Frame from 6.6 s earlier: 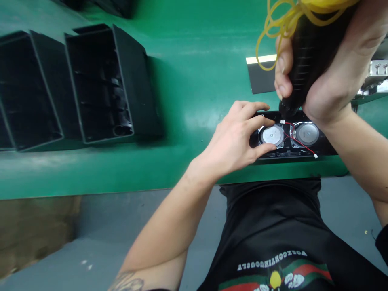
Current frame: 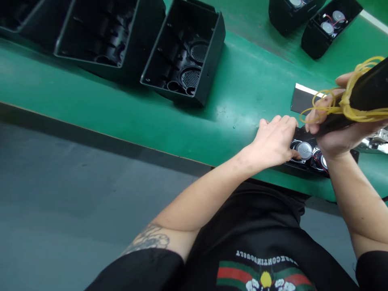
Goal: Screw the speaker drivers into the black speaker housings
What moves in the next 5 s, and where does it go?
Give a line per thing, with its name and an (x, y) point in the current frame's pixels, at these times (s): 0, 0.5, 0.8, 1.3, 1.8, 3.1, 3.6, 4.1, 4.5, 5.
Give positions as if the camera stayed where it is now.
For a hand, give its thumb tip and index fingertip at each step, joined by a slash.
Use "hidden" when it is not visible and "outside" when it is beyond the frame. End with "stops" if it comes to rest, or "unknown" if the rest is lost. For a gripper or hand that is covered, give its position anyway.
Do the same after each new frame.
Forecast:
black electric screwdriver with yellow cord: (358, 101) outside outside outside outside outside outside (383, 171) (383, 167) (380, 175)
left hand: (296, 156)/(296, 132) (295, 156)/(294, 135) (291, 154)/(292, 133) (304, 155)/(308, 141) (299, 167)/(303, 147) (292, 167)/(302, 152) (297, 169)/(305, 151) stops

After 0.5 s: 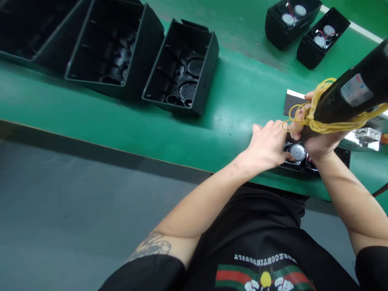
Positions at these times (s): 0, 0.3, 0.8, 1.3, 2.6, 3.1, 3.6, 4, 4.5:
black electric screwdriver with yellow cord: outside outside outside outside outside outside (370, 167) (366, 163) (365, 171)
left hand: (290, 158)/(288, 138) (287, 157)/(286, 136) (297, 156)/(301, 144) (294, 168)/(297, 149) (287, 169)/(296, 154) (292, 170)/(299, 153) stops

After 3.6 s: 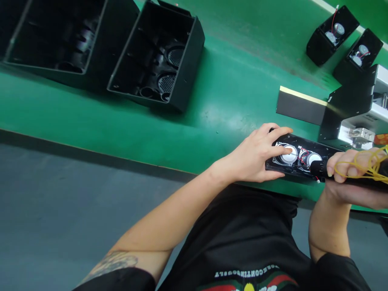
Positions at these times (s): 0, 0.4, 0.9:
right hand: (376, 164)/(360, 164) outside/(358, 172) (348, 192)/(348, 175)

